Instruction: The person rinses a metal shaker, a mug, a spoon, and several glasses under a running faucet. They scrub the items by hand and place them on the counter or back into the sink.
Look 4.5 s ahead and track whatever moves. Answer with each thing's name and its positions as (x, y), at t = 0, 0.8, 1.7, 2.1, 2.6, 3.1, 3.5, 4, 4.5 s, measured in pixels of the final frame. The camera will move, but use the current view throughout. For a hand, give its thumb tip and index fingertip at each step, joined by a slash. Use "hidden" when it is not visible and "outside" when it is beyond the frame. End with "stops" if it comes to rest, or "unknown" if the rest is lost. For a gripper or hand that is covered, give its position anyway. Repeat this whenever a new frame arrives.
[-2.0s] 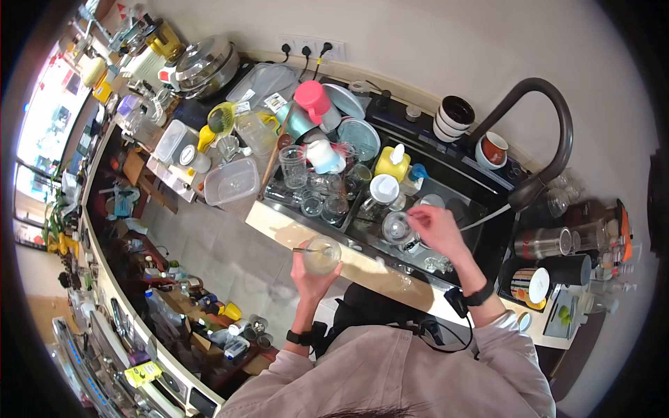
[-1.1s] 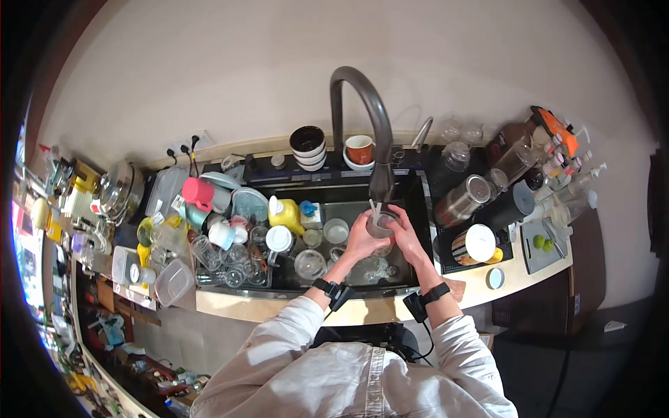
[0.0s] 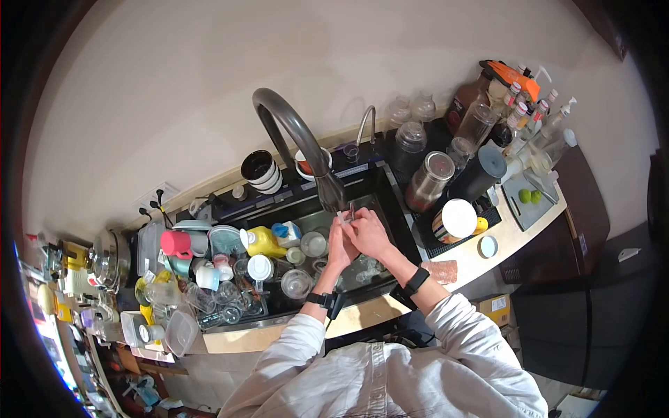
small frosted cup: hidden (350, 224) (356, 216) (367, 205) (381, 206) (368, 153) (366, 151) stops
left hand: (338, 219)/(349, 211) (363, 247)/(345, 217) (362, 247)/(343, 219) (361, 236)/(336, 228) (350, 227)/(357, 225) (361, 242)/(337, 219) (360, 240)/(332, 218) (365, 236)/(345, 217) (358, 243)/(334, 218)
right hand: (345, 229)/(352, 229) (340, 235)/(347, 228) (348, 225)/(358, 208) (361, 212)/(368, 194) (379, 213)/(384, 197) (364, 160)/(371, 144) (362, 148)/(369, 134) (349, 205)/(350, 201) (331, 238)/(332, 239)

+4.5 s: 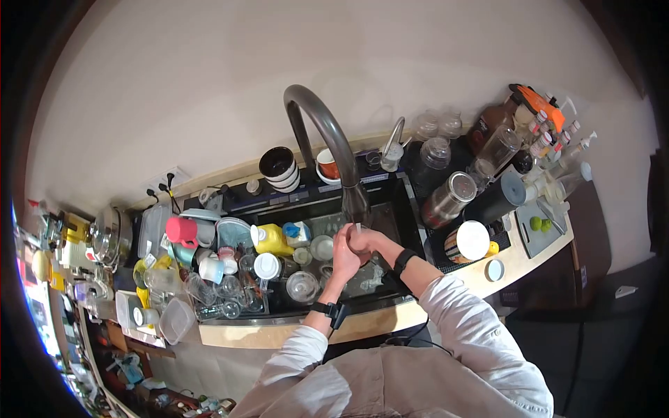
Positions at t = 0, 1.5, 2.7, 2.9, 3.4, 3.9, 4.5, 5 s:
clear drinking glass: (360, 245) (367, 246) (355, 254) (362, 253) (371, 240) (373, 243) (434, 247) (452, 241)
striped mug with white base: (467, 242) (467, 242) (473, 243) (480, 243) stops
left hand: (371, 253)/(350, 225) (365, 230)/(364, 237) (373, 243)/(352, 239) (374, 242)/(356, 238) (384, 240)/(363, 222) (356, 223)/(369, 229) (344, 244)/(338, 243) (317, 295)/(306, 268)
right hand: (343, 244)/(343, 245) (359, 259)/(380, 228) (468, 261)/(476, 226) (478, 262)/(485, 226) (404, 259)/(410, 234) (372, 260)/(383, 230) (434, 264)/(431, 236) (448, 254)/(441, 225)

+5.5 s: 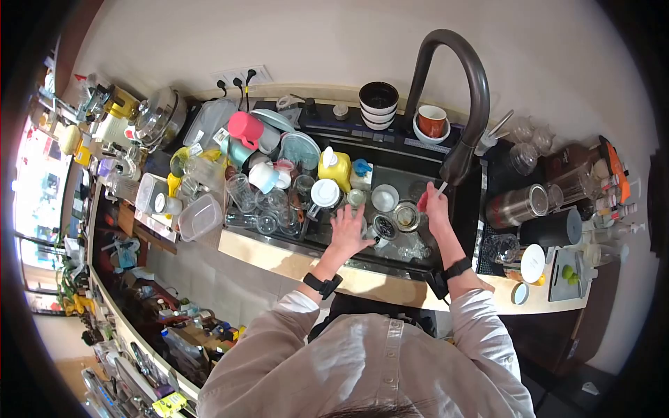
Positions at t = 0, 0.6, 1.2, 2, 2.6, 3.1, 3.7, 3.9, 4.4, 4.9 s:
tall clear shaker cup: (385, 198) (389, 196) (443, 217) (440, 208) (436, 202) (427, 205) (430, 214) (426, 219) (422, 200) (443, 224)
left hand: (368, 239)/(363, 204) (398, 210)/(386, 183) (438, 200)/(428, 180) (451, 206)/(425, 182) (445, 227)/(457, 186) (438, 228)/(450, 189) (438, 229)/(443, 192) (441, 237)/(449, 200) (433, 204)/(413, 176) (428, 195)/(433, 205)
right hand: (428, 183)/(422, 197) (425, 215)/(426, 219) (463, 208)/(441, 208) (436, 233)/(454, 219) (410, 203)/(410, 195) (413, 208)/(411, 194) (417, 203)/(416, 201) (407, 195)/(405, 195) (443, 202)/(446, 190) (447, 246)/(462, 215)

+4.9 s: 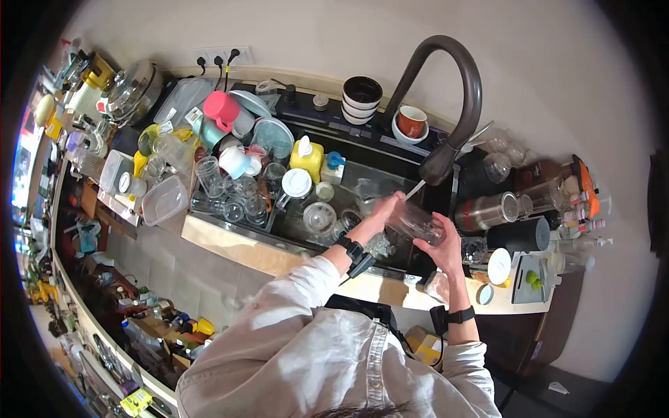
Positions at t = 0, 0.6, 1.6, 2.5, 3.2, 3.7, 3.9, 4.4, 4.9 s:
tall clear shaker cup: (414, 223) (413, 204) (425, 224) (412, 215) (516, 184) (541, 176) (530, 170) (515, 173) (518, 178)
clear domed shaker lid: hidden hidden hidden hidden (317, 218) (322, 220) (324, 218) (387, 203) (410, 207)
left hand: (399, 194)/(404, 203) (407, 190)/(409, 187) (403, 190)/(410, 201) (393, 187)/(400, 202) (351, 214)/(345, 194) (326, 235)/(331, 203) (327, 236)/(328, 202) (394, 217)/(381, 181) (399, 184)/(412, 203)
right hand: (418, 244)/(435, 215) (402, 212)/(419, 188) (428, 241)/(448, 215) (422, 229)/(435, 209) (525, 191)/(547, 169) (546, 168)/(563, 158) (530, 171)/(544, 157) (508, 178)/(518, 162) (481, 187)/(488, 170)

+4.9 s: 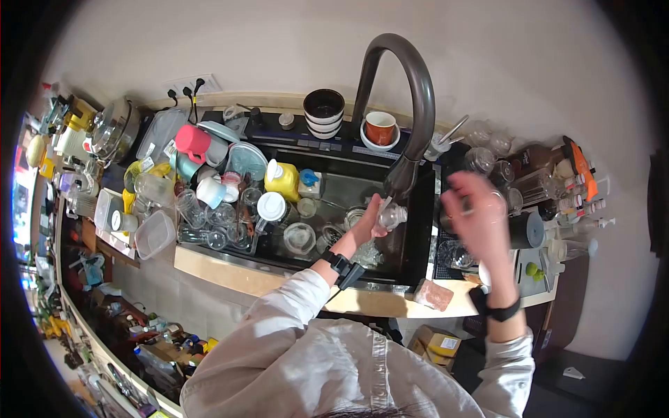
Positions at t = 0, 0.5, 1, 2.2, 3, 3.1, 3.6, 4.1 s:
clear domed shaker lid: (390, 216) (362, 208) (372, 209) (376, 215) (365, 217) (366, 213) (381, 214) (378, 208)
clear domed shaker lid: hidden (354, 219) (358, 226) (355, 228) (341, 233) (343, 232) (355, 221) (352, 221)
left hand: (376, 194)/(393, 210) (340, 196)/(361, 203) (360, 206)/(362, 206) (363, 219)/(361, 220) (350, 217)/(349, 222) (352, 216)/(353, 223) (354, 210)/(356, 210) (347, 209)/(347, 208)
right hand: (451, 196)/(458, 176) (364, 203)/(371, 199) (380, 201)/(386, 197) (394, 206)/(379, 205) (375, 206)/(360, 222) (382, 205)/(366, 216) (391, 202)/(398, 207) (374, 217)/(383, 206)

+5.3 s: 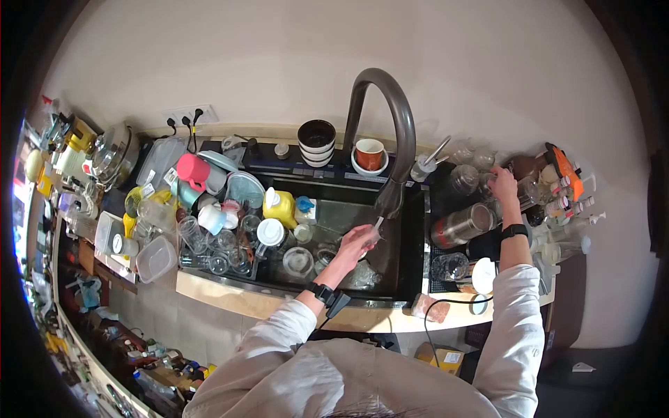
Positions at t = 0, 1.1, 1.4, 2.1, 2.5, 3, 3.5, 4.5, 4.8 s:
clear domed shaker lid: (367, 238) (370, 236) (371, 246) (465, 182) stops
small clear shaker cap: hidden (351, 245) (359, 245) (360, 240) (364, 239) (363, 241) (368, 238) (500, 176) (493, 177)
left hand: (372, 232)/(371, 227) (348, 233)/(354, 237) (359, 232)/(366, 234) (367, 240)/(368, 233) (374, 239)/(371, 234) (363, 232)/(367, 232) (362, 235)/(373, 240) (286, 252)/(285, 247) (303, 280)/(296, 246)
right hand: (490, 184)/(494, 171) (378, 226)/(366, 230) (381, 235)/(380, 236) (465, 185)/(478, 175) (473, 172)/(478, 159) (468, 170)/(470, 154) (362, 249)/(373, 232) (495, 180)/(500, 168) (496, 184)/(498, 165)

